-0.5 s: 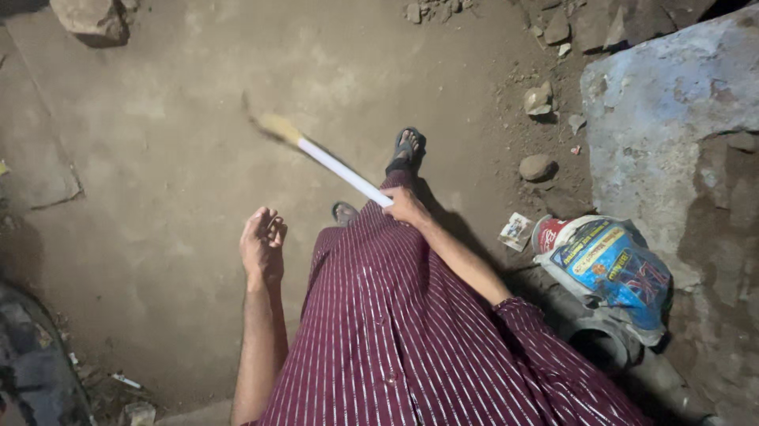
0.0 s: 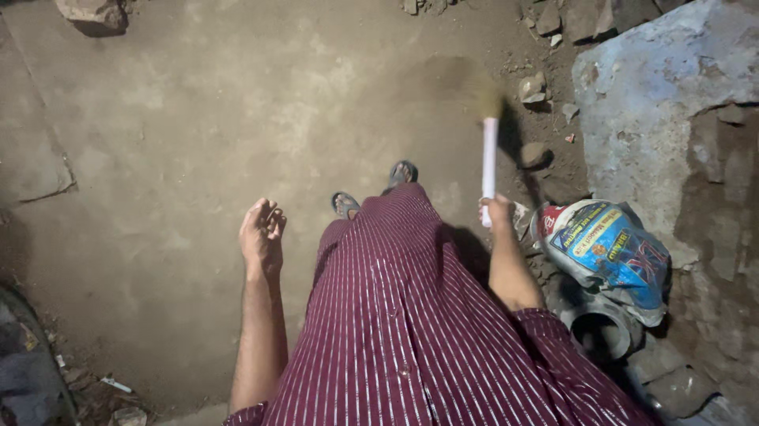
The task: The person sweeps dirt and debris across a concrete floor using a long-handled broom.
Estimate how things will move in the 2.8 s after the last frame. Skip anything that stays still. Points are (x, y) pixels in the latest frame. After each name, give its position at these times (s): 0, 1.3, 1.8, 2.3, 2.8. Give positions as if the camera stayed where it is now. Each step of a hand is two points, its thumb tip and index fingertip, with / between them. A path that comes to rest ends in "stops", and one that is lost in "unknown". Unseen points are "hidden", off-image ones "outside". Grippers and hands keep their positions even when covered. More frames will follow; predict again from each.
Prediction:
broom with white handle: (490, 148) (461, 152) (297, 189) (283, 188) (187, 226)
left hand: (257, 207)/(264, 202) (268, 219)/(275, 214) (251, 235)/(257, 229) (248, 257)/(252, 251) (245, 217)/(253, 212)
right hand: (476, 196)/(478, 193) (449, 221)/(453, 210) (369, 235)/(362, 215) (354, 225)/(346, 203) (321, 257)/(307, 233)

